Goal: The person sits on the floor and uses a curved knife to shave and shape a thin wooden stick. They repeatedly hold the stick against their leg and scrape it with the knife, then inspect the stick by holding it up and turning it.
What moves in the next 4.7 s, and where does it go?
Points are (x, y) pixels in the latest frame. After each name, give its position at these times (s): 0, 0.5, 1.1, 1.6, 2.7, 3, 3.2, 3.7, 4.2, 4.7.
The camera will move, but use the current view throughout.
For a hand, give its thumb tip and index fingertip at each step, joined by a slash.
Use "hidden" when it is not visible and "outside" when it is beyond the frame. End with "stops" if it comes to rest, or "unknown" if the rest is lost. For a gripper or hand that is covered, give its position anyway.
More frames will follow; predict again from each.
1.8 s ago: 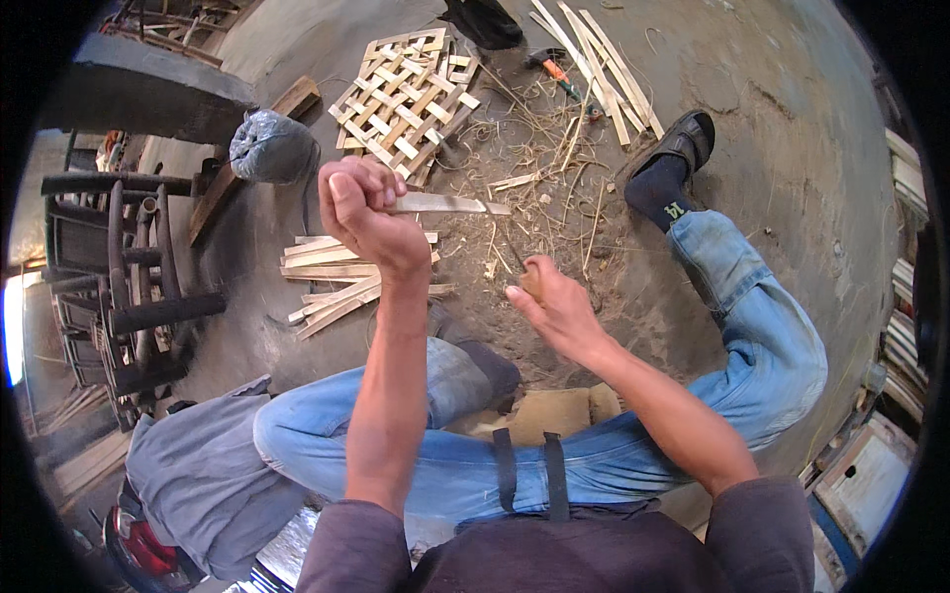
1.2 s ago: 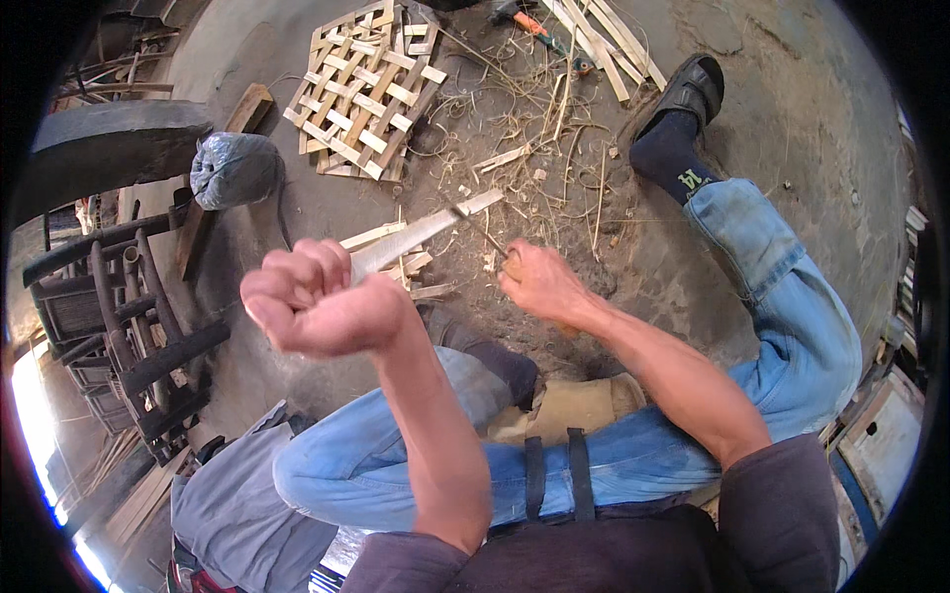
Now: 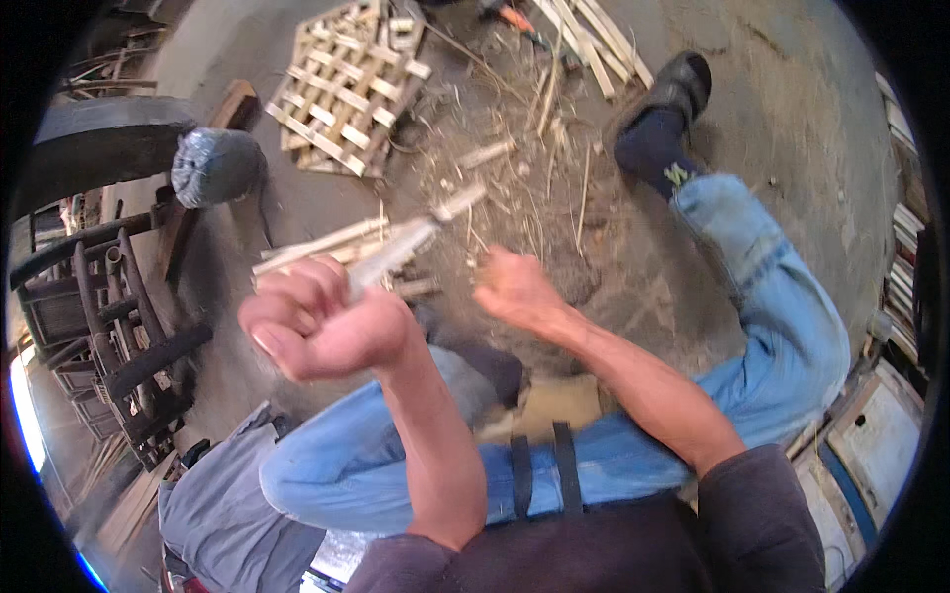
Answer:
thin flat wooden stick: (398, 248) (400, 256) (409, 259) (407, 255) (339, 330) (343, 328) (375, 287) (375, 270) stops
curved knife with wooden handle: (472, 248) (413, 275) (420, 263) (419, 264) (450, 245) (517, 224) (488, 236) (408, 271) (428, 275) (443, 269)
left hand: (240, 325)/(295, 324) (236, 341)/(282, 339) (254, 374)/(301, 353) (249, 364)/(295, 353) (206, 529)/(243, 457) (205, 521)/(245, 451) (251, 379)/(290, 364) (241, 351)/(271, 352) stops
right hand: (484, 292)/(486, 268) (451, 306)/(466, 299) (471, 293)/(476, 270) (475, 289)/(485, 286) (482, 272)/(488, 260) (518, 253)/(526, 243) (505, 259)/(511, 247) (448, 317)/(456, 298) (459, 313)/(465, 293) (468, 302)/(477, 283)

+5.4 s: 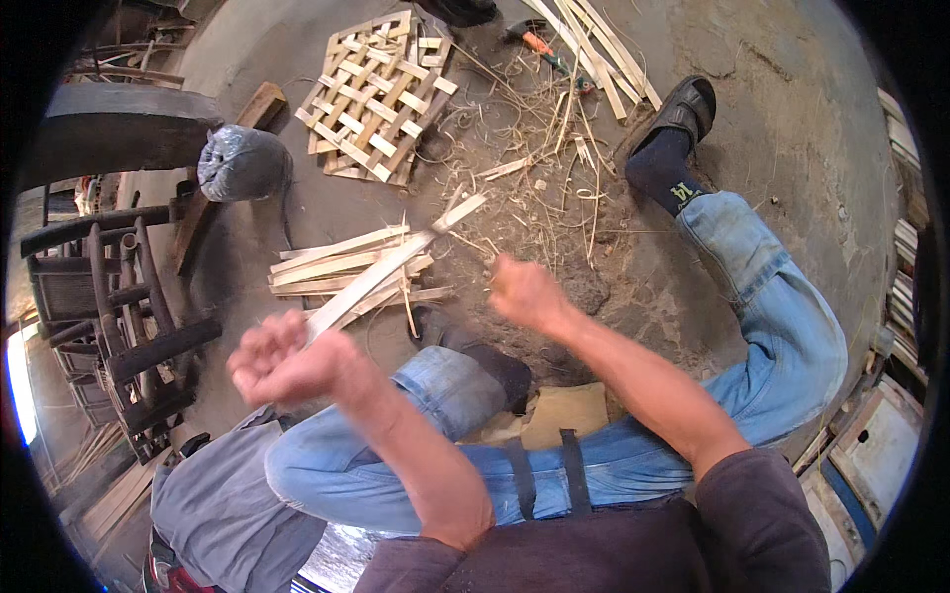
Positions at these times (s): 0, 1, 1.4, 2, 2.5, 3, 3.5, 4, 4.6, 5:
thin flat wooden stick: (374, 276) (399, 271) (391, 258) (391, 267) (406, 265) (374, 260) (519, 178) (410, 211) (418, 237) (428, 241)
curved knife with wooden handle: (475, 252) (492, 257) (537, 234) (534, 230) (508, 259) (525, 183) (591, 99) (502, 149) (469, 248) (465, 261)
left hand: (234, 361)/(265, 366) (258, 329)/(292, 337) (251, 343)/(283, 349) (218, 381)/(254, 383) (263, 331)/(288, 341) (229, 395)/(265, 396) (392, 348)/(394, 335) (376, 160)/(359, 154) (303, 258)/(338, 231) (318, 279)/(329, 265)
right hand: (512, 283)/(518, 272) (514, 292)/(520, 280) (535, 270)/(543, 257) (530, 263)/(536, 250) (506, 302)/(510, 289) (495, 185)/(490, 202) (528, 148)/(536, 139) (462, 227)/(496, 201) (497, 308)/(514, 278) (489, 312)/(499, 301)

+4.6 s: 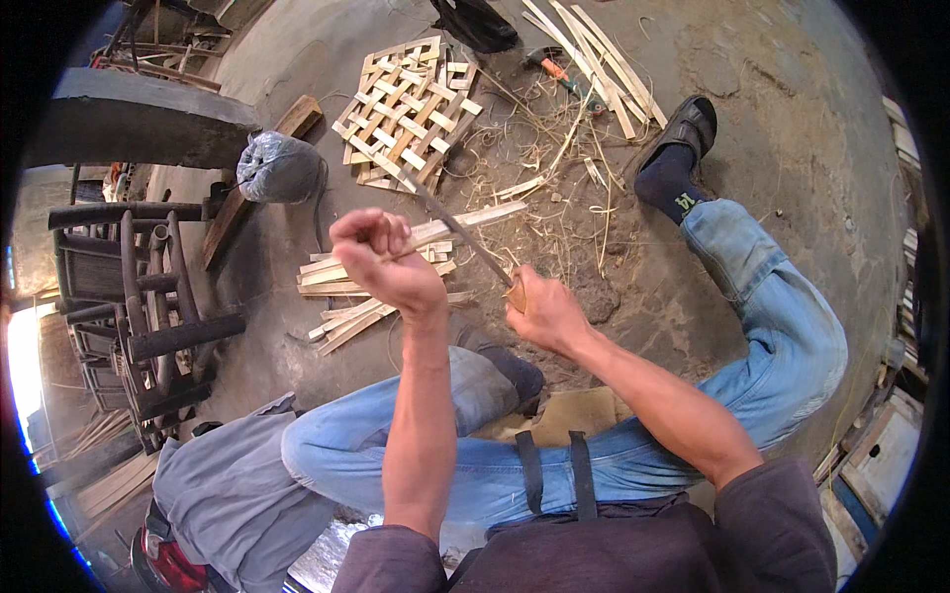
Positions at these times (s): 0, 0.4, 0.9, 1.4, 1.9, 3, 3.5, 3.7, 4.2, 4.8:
thin flat wooden stick: (438, 228) (445, 233) (453, 227) (456, 226) (396, 263) (423, 262) (414, 273) stops
curved knife with wooden handle: (482, 254) (478, 262) (479, 267) (530, 225) (535, 226) (493, 278) (440, 307) (418, 299) (460, 291) (487, 287)
left hand: (342, 239)/(372, 220) (353, 258)/(363, 249) (359, 276)/(366, 270) (358, 268)/(365, 258) (245, 374)/(253, 372) (323, 288)/(311, 284) (296, 305)/(290, 300) (301, 302)/(293, 297) (295, 297)/(290, 291) (312, 289)/(300, 285)
right hand: (507, 306)/(523, 281) (499, 307)/(508, 299) (506, 309)/(514, 292) (539, 264)/(543, 259) (545, 264)/(551, 257) (486, 324)/(493, 302) (471, 332)/(483, 316) (469, 334)/(479, 314) (486, 327)/(490, 314) (508, 316)/(514, 299)

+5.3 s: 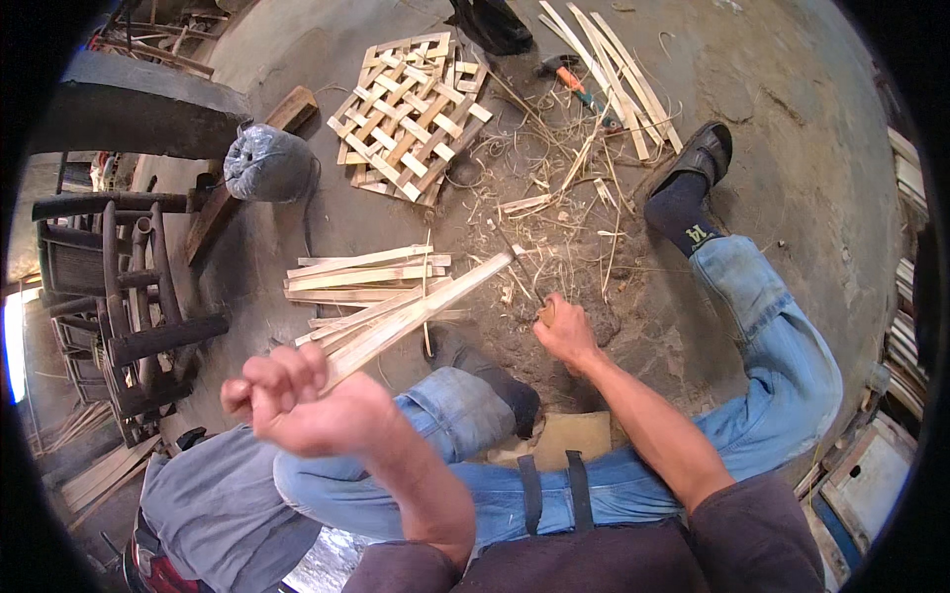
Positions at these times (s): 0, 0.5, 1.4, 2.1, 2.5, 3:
thin flat wooden stick: (401, 320) (396, 357) (434, 303) (434, 312) (510, 263) (532, 328)
curved knife with wooden handle: (531, 285) (537, 290) (466, 316) (599, 253) (667, 238) (621, 233)
left hand: (262, 379)/(248, 375) (236, 463)/(233, 470) (314, 325)/(304, 313) (239, 377)/(260, 359) (371, 276)/(335, 258) (513, 364)/(521, 367)
right hand: (537, 321)/(546, 301) (528, 322)/(536, 302) (498, 361)/(506, 335) (562, 254)/(556, 265) (627, 233)/(631, 233) (575, 250)/(586, 250)

